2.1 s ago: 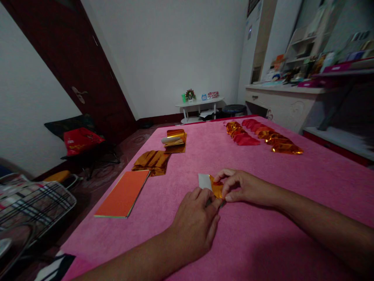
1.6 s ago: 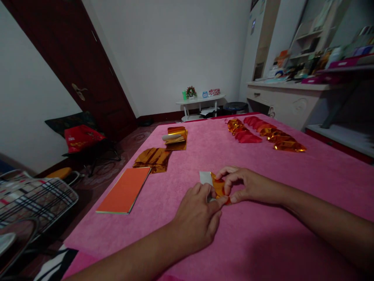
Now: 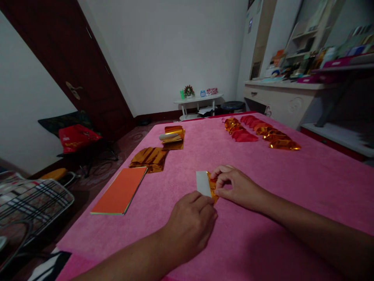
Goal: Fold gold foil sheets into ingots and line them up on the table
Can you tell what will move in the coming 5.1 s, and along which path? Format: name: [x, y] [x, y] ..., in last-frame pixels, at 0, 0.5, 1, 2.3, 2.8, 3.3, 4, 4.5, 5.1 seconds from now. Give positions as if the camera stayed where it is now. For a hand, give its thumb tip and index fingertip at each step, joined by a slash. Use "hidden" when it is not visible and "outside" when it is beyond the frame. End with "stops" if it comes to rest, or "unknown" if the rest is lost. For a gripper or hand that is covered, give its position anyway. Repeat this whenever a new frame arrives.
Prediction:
gold foil sheet with white backing: [209, 185] [209, 184] [214, 187] [204, 194] [205, 195] [207, 192] [207, 193] [203, 190] [205, 190]
left hand: [215, 214]/[219, 217] [221, 216]/[222, 210] [213, 185]/[213, 191] [192, 192]/[194, 191] [188, 207]/[202, 203] [201, 205]/[208, 199] [209, 210]/[211, 206] [210, 213]/[213, 210] [206, 207]/[211, 210]
right hand: [217, 189]/[221, 194] [218, 191]/[221, 191] [225, 188]/[220, 182] [227, 199]/[211, 207] [233, 205]/[214, 203] [221, 200]/[214, 204] [220, 206]/[215, 201] [216, 197]/[215, 202] [215, 198]/[220, 201]

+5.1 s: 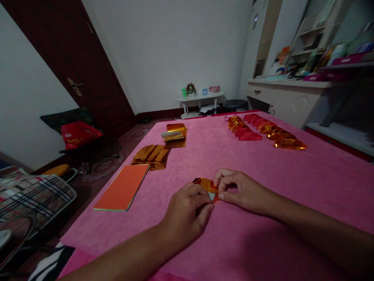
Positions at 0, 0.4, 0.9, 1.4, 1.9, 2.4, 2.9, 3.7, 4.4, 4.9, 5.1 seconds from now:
gold foil sheet with white backing: [209, 189] [208, 188] [208, 190] [207, 189] [207, 188] [205, 187] [205, 188] [201, 187] [207, 187] [200, 192] [198, 194]
left hand: [210, 205]/[215, 209] [216, 212]/[220, 207] [212, 204]/[214, 209] [210, 205]/[210, 209] [210, 208]/[217, 206] [217, 214]/[217, 207] [222, 218]/[216, 212] [219, 217]/[216, 212] [219, 234]/[218, 205] [189, 188]/[198, 177] [185, 185]/[195, 184]
right hand: [219, 196]/[224, 200] [218, 198]/[221, 200] [221, 195]/[222, 201] [222, 193]/[222, 199] [221, 194]/[223, 200] [221, 193]/[223, 200] [223, 193]/[219, 193] [215, 203]/[210, 205] [217, 206]/[212, 206] [220, 203]/[211, 205] [215, 193]/[211, 196]

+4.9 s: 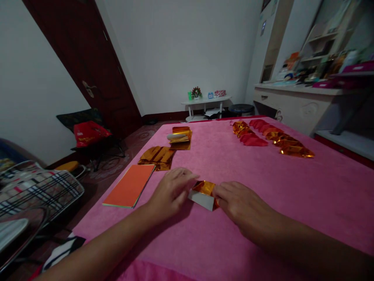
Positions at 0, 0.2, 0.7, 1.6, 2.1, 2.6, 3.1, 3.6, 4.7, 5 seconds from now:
gold foil sheet with white backing: [204, 194] [202, 196] [207, 194] [208, 198] [205, 194] [204, 194] [205, 193] [207, 194] [211, 192] [213, 193]
left hand: [194, 189]/[202, 179] [190, 186]/[199, 186] [198, 206]/[203, 209] [208, 197]/[215, 190] [204, 205]/[214, 188] [205, 204]/[216, 189] [206, 200]/[215, 190] [208, 204]/[215, 188] [209, 202]/[204, 181] [205, 201]/[196, 197]
right hand: [223, 206]/[215, 207] [218, 196]/[215, 199] [227, 185]/[212, 186] [218, 211]/[209, 204] [213, 204]/[207, 207] [213, 198]/[212, 201] [213, 197]/[213, 200] [213, 186]/[209, 180] [217, 185]/[215, 182] [221, 186]/[222, 187]

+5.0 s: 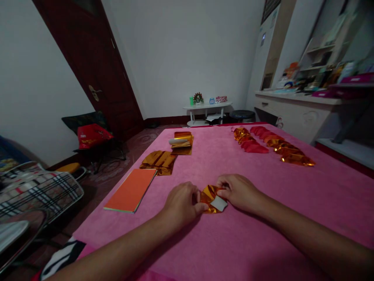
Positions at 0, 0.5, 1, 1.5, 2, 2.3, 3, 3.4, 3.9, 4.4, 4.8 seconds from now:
gold foil sheet with white backing: [213, 199] [216, 189] [217, 191] [218, 191] [217, 192] [215, 189] [219, 193] [217, 194] [215, 195] stops
left hand: [205, 207]/[196, 204] [205, 188]/[204, 187] [207, 194]/[213, 196] [202, 190]/[213, 193] [204, 192]/[208, 178] [207, 182]/[206, 195] [211, 195]/[203, 198] [211, 195]/[207, 192] [210, 213]/[210, 203] [213, 205]/[213, 204] [212, 201]/[209, 204]
right hand: [222, 192]/[222, 194] [227, 189]/[225, 185] [232, 191]/[229, 194] [231, 189]/[225, 186] [231, 191]/[228, 192] [229, 189]/[227, 189] [223, 185]/[223, 183] [226, 187]/[222, 187] [228, 208]/[219, 202] [221, 200]/[218, 200] [222, 202]/[219, 200]

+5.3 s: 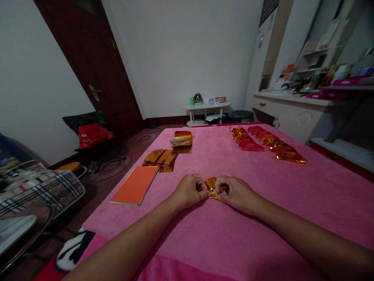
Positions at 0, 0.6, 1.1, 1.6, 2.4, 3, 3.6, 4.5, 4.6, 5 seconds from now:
left hand: [208, 193]/[206, 195] [208, 193]/[206, 195] [212, 195]/[209, 189] [208, 193]/[211, 192] [208, 193]/[209, 193] [209, 192]/[212, 192] [213, 194]/[213, 193] [211, 197]/[213, 198] [212, 200]/[212, 200] [215, 199]/[216, 195]
right hand: [221, 195]/[219, 194] [221, 195]/[219, 194] [220, 195]/[213, 196] [223, 193]/[217, 195] [219, 191]/[220, 196] [216, 194]/[214, 195] [230, 190]/[226, 193] [228, 188]/[226, 194] [230, 191]/[227, 198] [230, 188]/[223, 192]

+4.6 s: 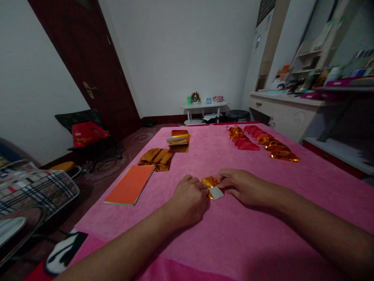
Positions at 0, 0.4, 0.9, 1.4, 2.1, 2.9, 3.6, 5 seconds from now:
gold foil sheet with white backing: [213, 187] [212, 187] [210, 182] [209, 182] [208, 180] [209, 184] [212, 190] [212, 175]
left hand: [207, 199]/[207, 199] [211, 198]/[211, 194] [206, 185]/[204, 190] [202, 185]/[198, 188] [202, 182]/[202, 182] [206, 179]/[209, 187] [215, 189]/[206, 205] [208, 176]/[206, 196]
right hand: [225, 190]/[222, 197] [225, 187]/[218, 191] [219, 181]/[221, 187] [216, 180]/[216, 180] [215, 181]/[217, 181] [211, 179]/[216, 190] [211, 182]/[223, 195] [206, 175]/[214, 194]

